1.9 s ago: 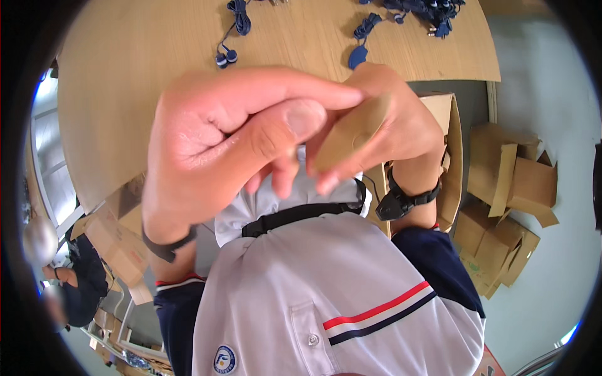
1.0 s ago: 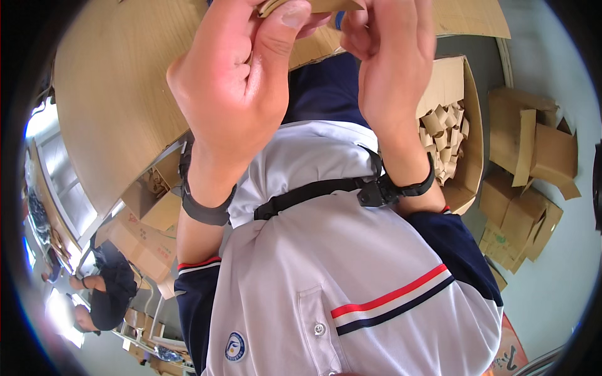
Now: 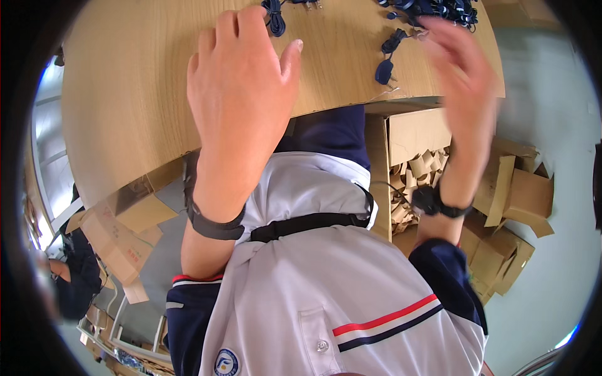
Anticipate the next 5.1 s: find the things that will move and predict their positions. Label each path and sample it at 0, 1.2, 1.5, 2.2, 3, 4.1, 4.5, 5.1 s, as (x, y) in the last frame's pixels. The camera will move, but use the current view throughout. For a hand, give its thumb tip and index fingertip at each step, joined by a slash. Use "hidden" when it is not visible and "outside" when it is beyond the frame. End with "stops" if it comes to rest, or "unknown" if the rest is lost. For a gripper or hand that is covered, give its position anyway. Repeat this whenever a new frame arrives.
bundled navy earphones: (274, 17) outside (376, 3) hidden (306, 54) hidden hidden hidden
brown cardboard pillow box: hidden hidden outside outside (302, 95) outside hidden (439, 51)
left hand: (287, 44)/(264, 15) (325, 18)/outside outside outside (382, 109)/(375, 84) outside (508, 7)/outside (356, 79)/(335, 15)
right hand: (434, 51)/(434, 36) (367, 15)/outside (380, 16)/outside unknown

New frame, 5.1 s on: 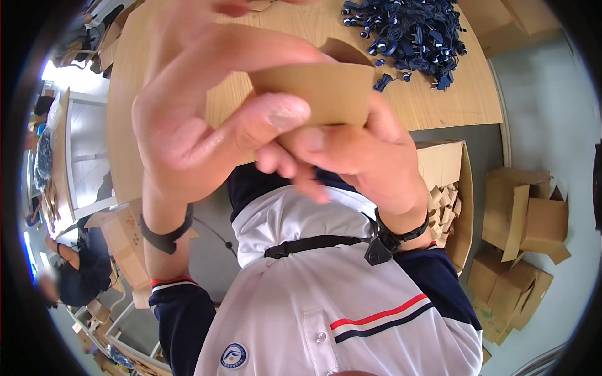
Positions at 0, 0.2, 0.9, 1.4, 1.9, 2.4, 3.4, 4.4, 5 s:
brown cardboard pillow box: (318, 92) (326, 106) (338, 91) (369, 81) (320, 71) (337, 92) (373, 145) hidden hidden
bundled navy earphones: (383, 83) (383, 83) (383, 83) (383, 83) (383, 83) (383, 83) (383, 83) (383, 83) (384, 63)
brown cardboard pillow box: hidden hidden hidden hidden hidden hidden hidden (242, 12) (216, 69)
brown cardboard pillow box: hidden hidden hidden hidden hidden hidden hidden outside (222, 38)
brown cardboard pillow box: hidden hidden hidden hidden hidden hidden hidden (257, 9) (268, 44)
left hand: (291, 114)/(288, 82) (283, 116)/(279, 102) (309, 126)/(287, 34) (326, 119)/(338, 70) (314, 79)/(314, 65) (318, 67)/(327, 32) (363, 150)/(372, 117) outside (338, 82)/(339, 45)
right hand: (311, 134)/(262, 102) (279, 142)/(273, 130) (300, 135)/(290, 98) (369, 84)/(362, 51) (336, 85)/(336, 83) (366, 69)/(360, 53) (395, 207)/(350, 177) (418, 138)/(416, 121) (389, 68)/(398, 49)

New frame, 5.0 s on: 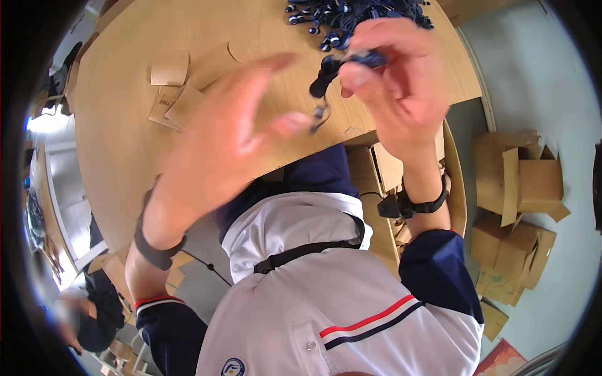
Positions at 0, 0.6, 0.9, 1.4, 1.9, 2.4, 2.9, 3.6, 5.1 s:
bundled navy earphones: (331, 71) (290, 67) (273, 65) outside (362, 120) (236, 140) hidden hidden hidden
brown cardboard pillow box: (187, 107) (187, 107) (187, 107) (174, 120) (230, 131) (221, 175) (233, 171) (194, 87) (278, 193)
left hand: (284, 103)/(279, 58) (235, 66)/(222, 12) (218, 107)/(159, 39) (194, 129)/(201, 92) (272, 122)/(270, 101) (268, 163)/(277, 129) (272, 167)/(276, 144) (161, 114)/(206, 62) (248, 188)/(258, 109)
right hand: (334, 79)/(341, 54) (277, 81)/(286, 39) (268, 71)/(257, 47) unknown

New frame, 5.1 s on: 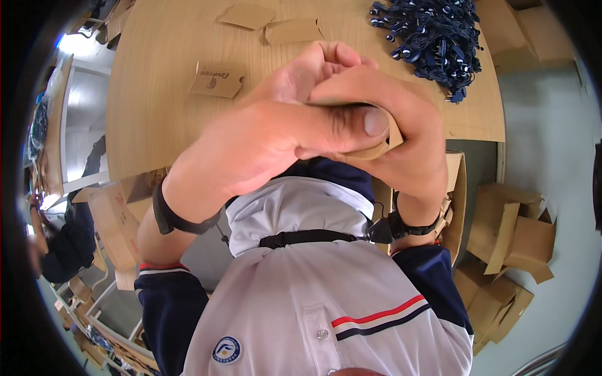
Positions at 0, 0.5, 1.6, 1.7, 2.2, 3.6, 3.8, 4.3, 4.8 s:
brown cardboard pillow box: (376, 139) hidden (365, 51) (365, 64) (365, 119) (400, 107) (470, 174) hidden hidden
left hand: (363, 121)/(368, 71) (361, 94)/(361, 91) (355, 48)/(366, 44) (364, 57)/(376, 42) (346, 93)/(363, 96) (393, 118)/(402, 97) (383, 136)/(378, 92) (324, 127)/(323, 106) (311, 132)/(318, 114)
right hand: (322, 126)/(326, 87) (376, 95)/(385, 43) (380, 65)/(381, 44) (387, 67)/(391, 51) (342, 112)/(338, 78) (422, 116)/(422, 107) (475, 175)/(470, 176) (470, 118)/(471, 103) (501, 68)/(504, 57)

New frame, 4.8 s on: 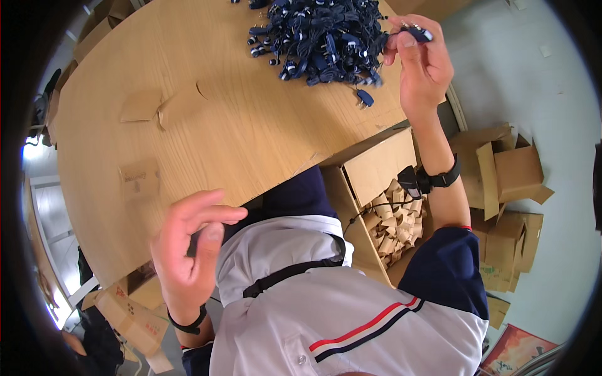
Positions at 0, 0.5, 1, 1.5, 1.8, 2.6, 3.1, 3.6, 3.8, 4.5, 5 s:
brown cardboard pillow box: (140, 178) (140, 178) (140, 178) (143, 202) (210, 165) (198, 220) (240, 193) (224, 184) (210, 191) (216, 206) (183, 133)
bundled navy earphones: (393, 38) (215, 69) (191, 100) (112, 44) hidden (172, 234) (212, 200) (211, 178) (196, 188) hidden hidden
left hand: (214, 220)/(215, 199) (247, 92)/(260, 64) (171, 144)/(142, 103) (148, 210)/(145, 189) (215, 177)/(207, 159) (212, 237)/(219, 183) (233, 223)/(254, 181) (236, 203)/(252, 177) (225, 199)/(240, 178) (222, 216)/(239, 203) (154, 182)/(154, 136)
right hand: (400, 38)/(401, 23) outside (193, 114)/(189, 92) (100, 62)/(123, 0) unknown

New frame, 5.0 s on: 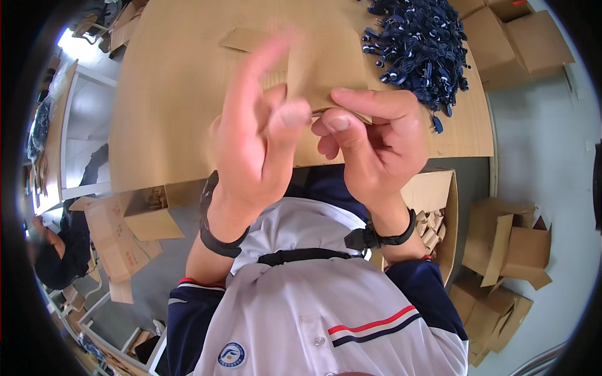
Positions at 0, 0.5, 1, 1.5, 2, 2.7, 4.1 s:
brown cardboard pillow box: (326, 70) (330, 109) (317, 154) (325, 117) (363, 178) (376, 103) (342, 146)
left hand: (300, 87)/(309, 56) (316, 140)/(322, 127) (281, 158)/(268, 146) (300, 102)/(291, 122) (358, 160)/(351, 87) (341, 141)/(359, 107) (319, 128)/(335, 134)
right hand: (319, 120)/(330, 98) (360, 82)/(311, 76) (295, 169)/(276, 184) (282, 133)/(293, 111) (308, 173)/(309, 147) (380, 117)/(380, 83) (317, 151)/(319, 127)

